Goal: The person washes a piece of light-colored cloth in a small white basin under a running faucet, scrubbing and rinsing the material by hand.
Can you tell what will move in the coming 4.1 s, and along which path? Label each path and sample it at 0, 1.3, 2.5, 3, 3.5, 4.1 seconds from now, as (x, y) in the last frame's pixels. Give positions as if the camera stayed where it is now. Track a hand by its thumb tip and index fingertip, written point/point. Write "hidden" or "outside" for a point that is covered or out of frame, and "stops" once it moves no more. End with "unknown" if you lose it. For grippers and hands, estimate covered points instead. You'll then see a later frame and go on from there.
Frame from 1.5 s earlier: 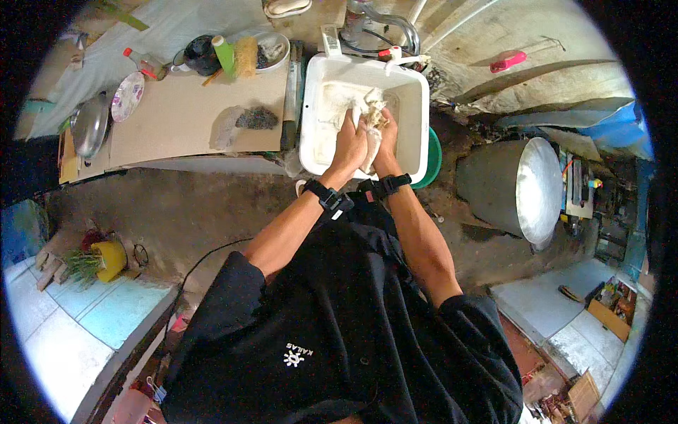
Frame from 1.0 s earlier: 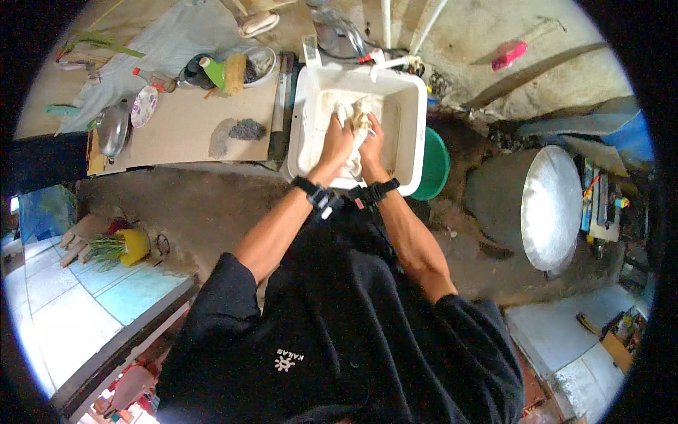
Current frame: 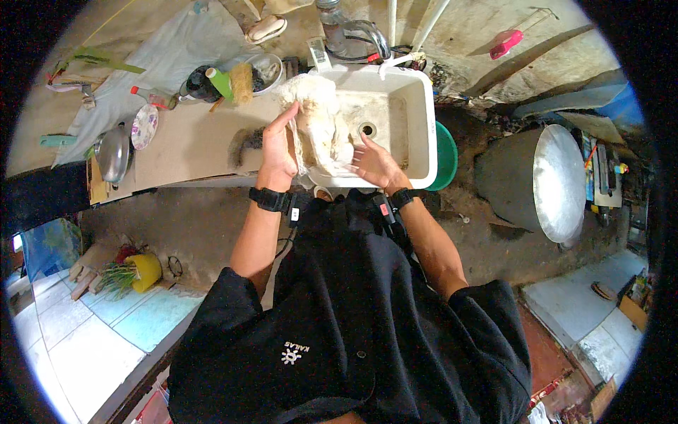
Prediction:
stained off-white cloth: (321, 122) (344, 121) (349, 98) (353, 87) (357, 90) (360, 94)
left hand: (298, 110)/(316, 102) (303, 122)/(297, 113) (349, 94)/(353, 96) (360, 98)/(353, 85) (364, 108)/(362, 95) (365, 112)/(367, 105)
right hand: (368, 139)/(350, 149) (396, 101)/(396, 110) (359, 98)/(361, 93) (368, 85)/(366, 81) (372, 101)/(364, 100) (372, 102)/(374, 102)

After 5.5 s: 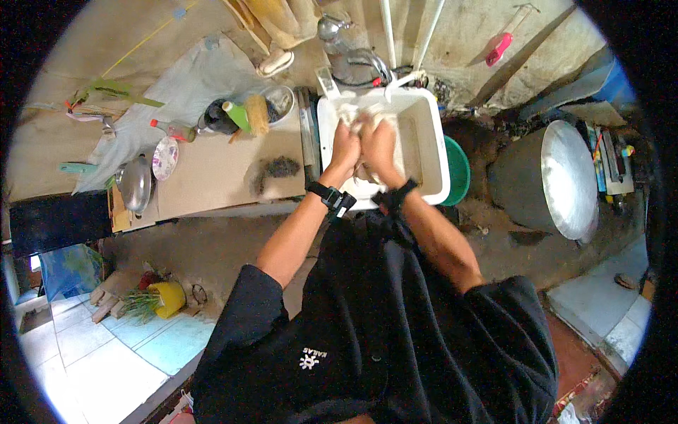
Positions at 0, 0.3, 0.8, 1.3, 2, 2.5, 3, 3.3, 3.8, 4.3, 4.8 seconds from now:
stained off-white cloth: (360, 119) (360, 117) (368, 112) (368, 115) (369, 111) (381, 111) (398, 111) (398, 112) (378, 100) (352, 110) (343, 127)
left hand: (365, 129)/(368, 122) (362, 128)/(366, 120) (373, 140)/(362, 120) (371, 129)/(374, 122) (360, 120)/(366, 124) (382, 118)/(385, 124) (403, 119)/(403, 128) (400, 122)/(401, 134) (376, 114)/(380, 128) (350, 120)/(360, 130) (342, 127)/(352, 131)
right hand: (369, 123)/(373, 128) (365, 127)/(370, 132) (375, 113)/(379, 122) (378, 115)/(381, 128) (367, 117)/(377, 119) (390, 111)/(393, 117) (411, 111)/(407, 120) (414, 117)/(410, 123) (387, 98)/(383, 109) (362, 115)/(362, 119) (355, 122)/(358, 122)

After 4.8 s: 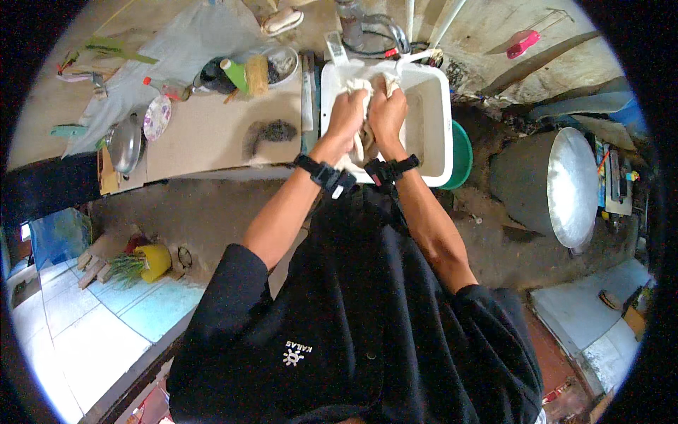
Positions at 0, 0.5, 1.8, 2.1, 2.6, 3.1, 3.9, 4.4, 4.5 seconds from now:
stained off-white cloth: (368, 98) (360, 92) (355, 123) (294, 152) (290, 141) (326, 120) (367, 103) (369, 99) (371, 98)
left hand: (367, 97)/(377, 103) (361, 76)/(370, 82) (314, 109)/(316, 107) (286, 141)/(291, 131) (275, 129)/(284, 122) (322, 100)/(327, 95) (359, 87)/(358, 80) (357, 85)/(358, 81) (364, 79)/(366, 77)
right hand: (383, 94)/(385, 94) (375, 76)/(376, 78) (409, 116)/(410, 108) outside outside outside outside outside outside

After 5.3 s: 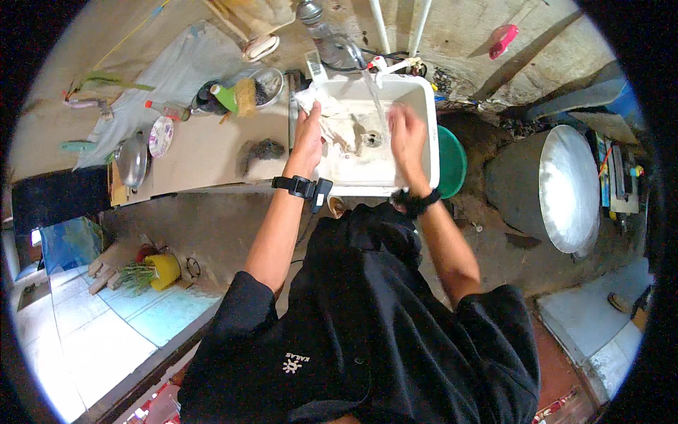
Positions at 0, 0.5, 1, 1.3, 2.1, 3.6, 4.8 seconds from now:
stained off-white cloth: (331, 120) (341, 126) (328, 119) (343, 129) (316, 126) (317, 123) (331, 103)
left hand: (330, 109)/(333, 105) (328, 111)/(331, 109) (311, 103)/(322, 101) (309, 115)/(321, 112) (306, 121)/(309, 118) (309, 116)/(324, 118) (333, 116)/(338, 117)
right hand: (407, 119)/(401, 124) outside (369, 167)/(365, 167) (391, 131)/(367, 127) (346, 108)/(345, 105) (327, 108)/(334, 107) (341, 112)/(346, 106)

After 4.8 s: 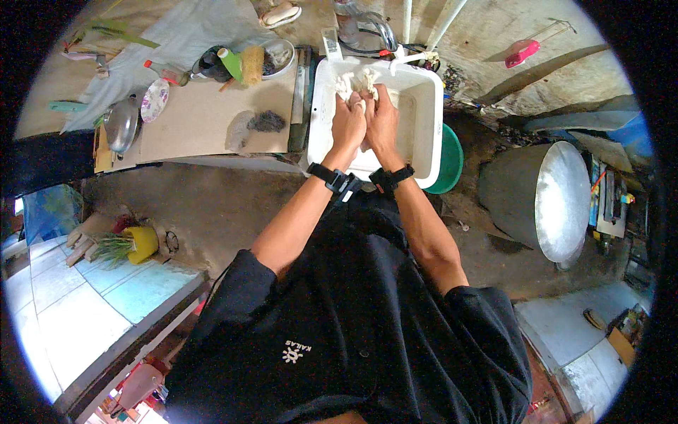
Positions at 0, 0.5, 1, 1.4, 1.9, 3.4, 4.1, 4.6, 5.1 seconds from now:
stained off-white cloth: (357, 87) (362, 106) (402, 108) (432, 107) (387, 95) (332, 72) (330, 77) (325, 77) (320, 72)
left hand: (357, 102)/(360, 104) (365, 110)/(376, 113) (402, 118)/(412, 123) (425, 114)/(432, 118) (376, 99)/(385, 101) (331, 72)/(338, 82) (330, 67)/(339, 71) (319, 67)/(332, 64) (287, 58)/(299, 57)
right hand: (372, 99)/(377, 93) (378, 111)/(382, 113) (414, 114)/(416, 117) (446, 113)/(442, 118) (394, 94)/(395, 98) (337, 75)/(342, 79) (336, 82)/(340, 81) (338, 81)/(341, 81) (371, 80)/(365, 77)

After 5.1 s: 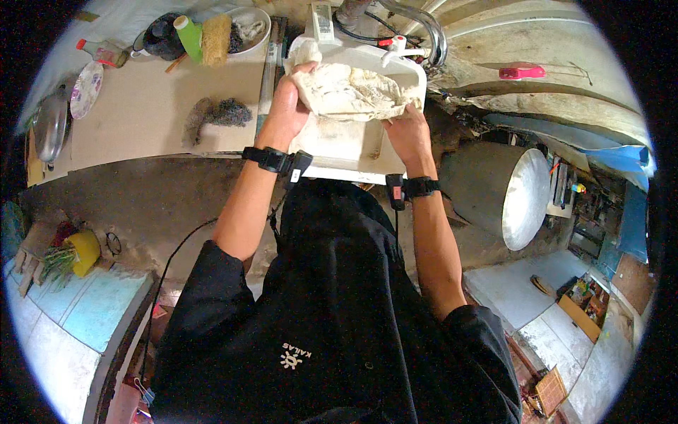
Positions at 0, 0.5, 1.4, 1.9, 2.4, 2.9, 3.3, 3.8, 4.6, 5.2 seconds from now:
stained off-white cloth: (353, 91) (353, 110) (358, 125) (355, 114) (349, 114) (350, 111) (354, 106) (342, 95) (361, 95) (342, 109)
left hand: (312, 71)/(326, 69) (329, 123)/(327, 103) (334, 127)/(343, 131) (365, 127)/(369, 111) (354, 113)/(365, 107) (359, 116)/(366, 105) (355, 114)/(362, 99) (349, 101)/(350, 88) (358, 110)/(360, 99) (345, 107)/(355, 95)
right hand: (414, 108)/(403, 98) (401, 111)/(397, 96) (400, 105)/(411, 93) (372, 104)/(373, 98) (361, 104)/(364, 98) (361, 102)/(374, 104) (361, 92)/(371, 95) (353, 80)/(364, 86) (372, 79)/(381, 87) (357, 87)/(368, 93)

